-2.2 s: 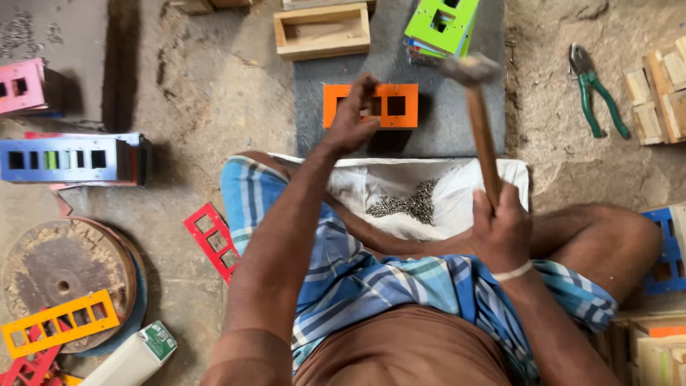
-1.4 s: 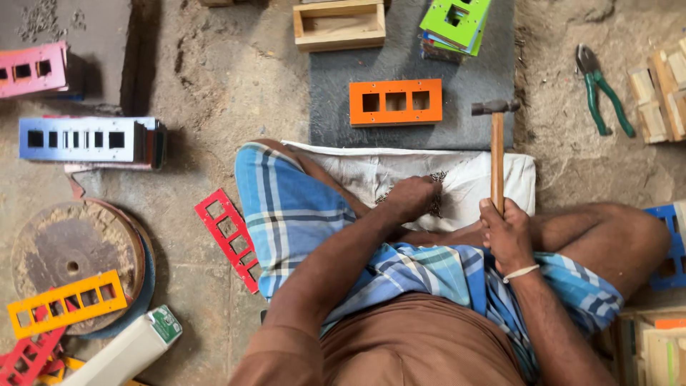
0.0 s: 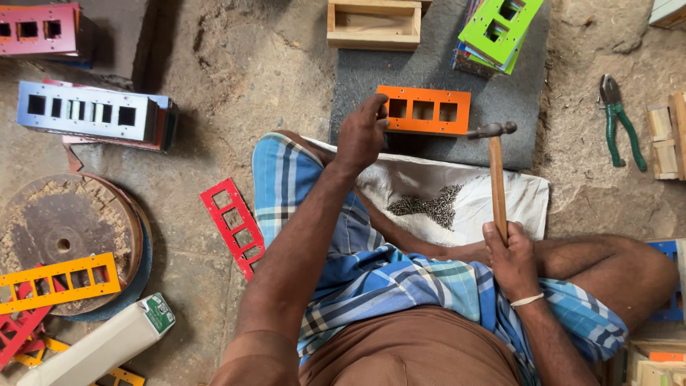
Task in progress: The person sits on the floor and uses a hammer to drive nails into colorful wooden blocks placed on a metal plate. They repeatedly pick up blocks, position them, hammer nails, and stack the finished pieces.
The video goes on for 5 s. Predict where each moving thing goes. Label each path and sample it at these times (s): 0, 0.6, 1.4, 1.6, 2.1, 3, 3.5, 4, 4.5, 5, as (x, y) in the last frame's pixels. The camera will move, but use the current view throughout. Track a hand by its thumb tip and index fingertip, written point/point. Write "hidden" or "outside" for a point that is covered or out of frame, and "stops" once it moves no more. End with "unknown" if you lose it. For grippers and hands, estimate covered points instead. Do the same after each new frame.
hammer with wooden handle: (496, 174) (449, 159) (462, 172) (457, 171) (446, 159) (511, 174) (486, 172) (430, 127) (464, 178) (470, 175)
wooden box with orange faceplate: (423, 110) (423, 113) (422, 115) (420, 116) (419, 117) (413, 114) (406, 99) (407, 101) (394, 111) (396, 110)
left hand: (388, 121)/(386, 100) (400, 134)/(405, 113) (397, 131)/(399, 112) (397, 136)/(397, 114) (392, 139)/(388, 110) (440, 136)/(456, 95) (376, 113)/(343, 106) (375, 115)/(369, 110) (371, 105)/(378, 95) (377, 134)/(387, 96)
right hand: (487, 225)/(491, 240) (459, 213)/(465, 210) (461, 223)/(462, 231) (458, 223)/(460, 231) (466, 211)/(480, 214) (491, 223)/(491, 230) (474, 212)/(472, 224) (446, 172)/(459, 170) (455, 210)/(449, 217) (459, 205)/(455, 214)

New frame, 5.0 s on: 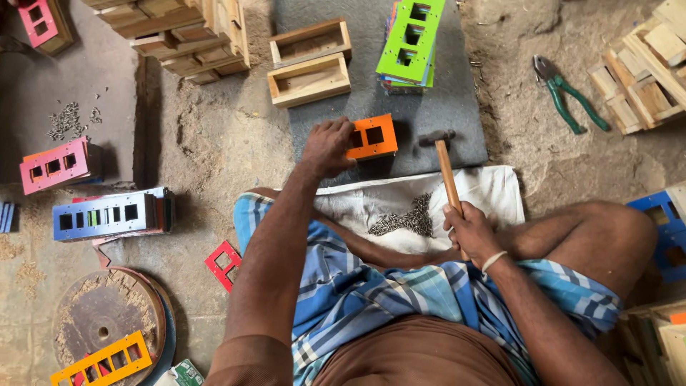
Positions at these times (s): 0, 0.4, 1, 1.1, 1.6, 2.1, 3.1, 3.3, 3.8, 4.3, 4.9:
hammer with wooden handle: (447, 177) (447, 174) (448, 173) (447, 171) (447, 176) (446, 173) (475, 145) (423, 166) (471, 171) (461, 172) (397, 176)
left hand: (351, 164)/(349, 129) (422, 231)/(426, 219) (407, 215)/(421, 205) (410, 213)/(413, 203) (378, 157)/(374, 137) (385, 161)/(375, 136) (358, 168)/(366, 127) (360, 164)/(368, 125) (423, 222)/(427, 217) (369, 174)/(374, 168) (347, 164)/(340, 142)
right hand: (445, 208)/(446, 218) (442, 206)/(445, 213) (441, 205)/(444, 210) (441, 205)/(444, 211) (448, 205)/(441, 211) (452, 211)/(452, 217) (469, 196)/(481, 186) (446, 208)/(460, 205) (472, 221)/(475, 231) (470, 223)/(473, 231) (417, 219)/(424, 218)

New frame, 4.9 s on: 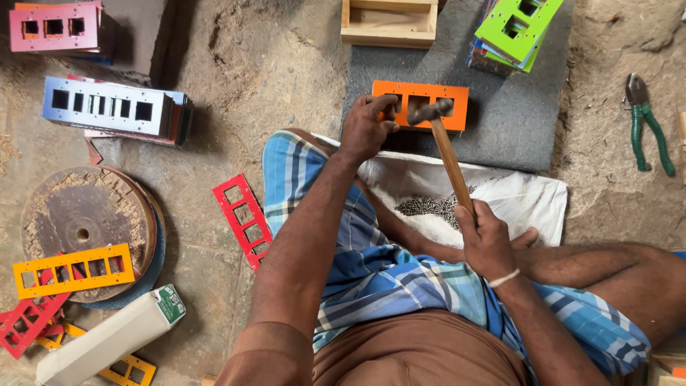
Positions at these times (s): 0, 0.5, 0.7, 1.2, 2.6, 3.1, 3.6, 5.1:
hammer with wooden handle: (449, 159) (496, 137) (650, 243) (488, 163) (447, 159) (647, 249) (503, 158) (505, 205)
wooden box with orange faceplate: (420, 106) (420, 106) (420, 108) (419, 109) (421, 109) (421, 109) (421, 110) (670, 253)
left hand: (395, 130)/(396, 103) (390, 118)/(382, 87) (374, 116)/(359, 88) (400, 121)/(400, 105) (396, 129)/(391, 105) (377, 116)/(358, 87) (377, 119)/(362, 102) (398, 104)/(396, 62)
right hand: (458, 210)/(461, 210) (500, 198)/(504, 200) (600, 243)/(593, 217) (477, 218)/(474, 224) (452, 211)/(462, 207) (583, 239)/(589, 232) (484, 196)/(493, 186) (632, 234)/(647, 230)

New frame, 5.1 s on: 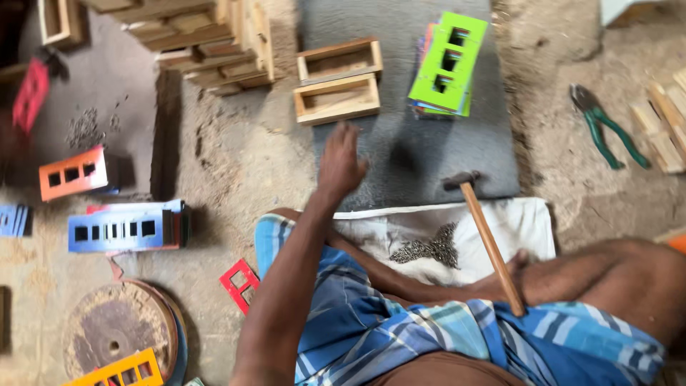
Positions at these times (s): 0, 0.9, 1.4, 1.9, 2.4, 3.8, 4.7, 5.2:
wooden box with orange faceplate: (677, 240) outside stops
open wooden box: (337, 100) (376, 173) (376, 169) (374, 167) (362, 160) (375, 177) (381, 168) (378, 166)
green three-hole faceplate: (449, 61) (450, 68) (391, 184) (384, 184) (478, 154) (491, 155) (380, 161) (379, 159)
left hand: (368, 163)/(356, 129) (342, 193)/(331, 180) (357, 181)/(357, 178) (346, 166)/(332, 166) (358, 158)/(361, 127) (331, 183)/(318, 167) (355, 188)/(348, 175) (354, 186)/(343, 167)
right hand: (634, 228)/(648, 219) (446, 122)/(455, 105) (419, 195)/(435, 166) (417, 215)/(428, 169) (474, 192)/(499, 168) (497, 198)/(510, 167) (422, 179)/(421, 174) (423, 188)/(429, 162)

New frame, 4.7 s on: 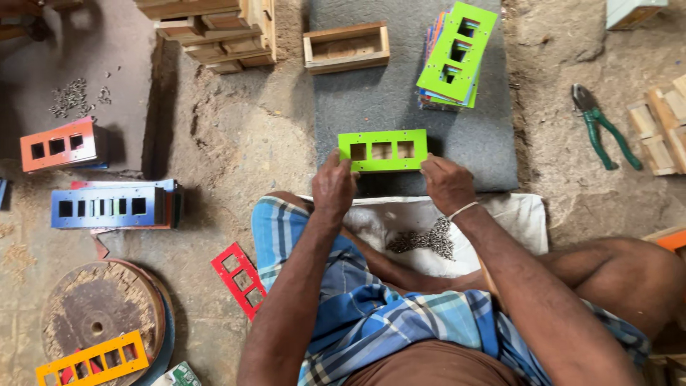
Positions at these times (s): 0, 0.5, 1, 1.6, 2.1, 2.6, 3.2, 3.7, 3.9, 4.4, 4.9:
hammer with wooden handle: (488, 279) (488, 279) (472, 217) (475, 197) (476, 203) (474, 196) (585, 164) (518, 179) (500, 198) (496, 191) (495, 191)
left hand: (355, 177)/(348, 163) (354, 174)/(344, 155) (428, 231)/(429, 225) (433, 234)/(436, 231) (393, 182)/(400, 168) (408, 172)/(405, 147) (405, 178)/(398, 136) (405, 182)/(415, 155) (419, 234)/(428, 225) (425, 234)/(429, 232) (422, 231)/(423, 230)
right hand: (423, 170)/(422, 165) (424, 179)/(431, 153) (455, 243)/(455, 243) (458, 220)/(458, 222) (467, 225)/(460, 226) (473, 228)/(467, 237) (499, 236)/(503, 226) (507, 230)/(514, 231) (496, 245)/(497, 257) (483, 233)/(483, 241) (473, 229)/(476, 235)

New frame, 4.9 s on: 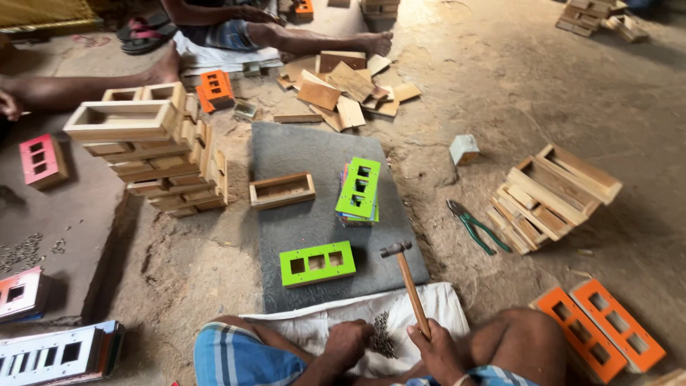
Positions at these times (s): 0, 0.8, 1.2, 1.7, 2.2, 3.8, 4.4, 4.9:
hammer with wooden handle: (411, 287) (374, 299) (344, 297) (355, 301) (411, 294) (399, 293) (348, 294) (404, 299)
open wooden box: (318, 269) (323, 267) (325, 268) (326, 269) (323, 268) (323, 255) (336, 263) (321, 272)
green three-hole faceplate: (317, 263) (322, 264) (324, 265) (325, 267) (322, 266) (325, 265) (342, 272) (320, 267)
left hand: (367, 342)/(368, 340) (310, 286)/(304, 268) (312, 289)/(299, 263) (293, 282)/(272, 266) (335, 280)/(332, 249) (296, 289)/(296, 255) (311, 292)/(303, 273) (310, 275)/(299, 253)
right hand: (410, 329)/(415, 335) (390, 342)/(396, 353) (368, 334)/(381, 331) (378, 334)/(384, 323) (416, 339)/(422, 351) (405, 333)/(407, 346) (377, 329)/(387, 321) (406, 315)/(411, 315)

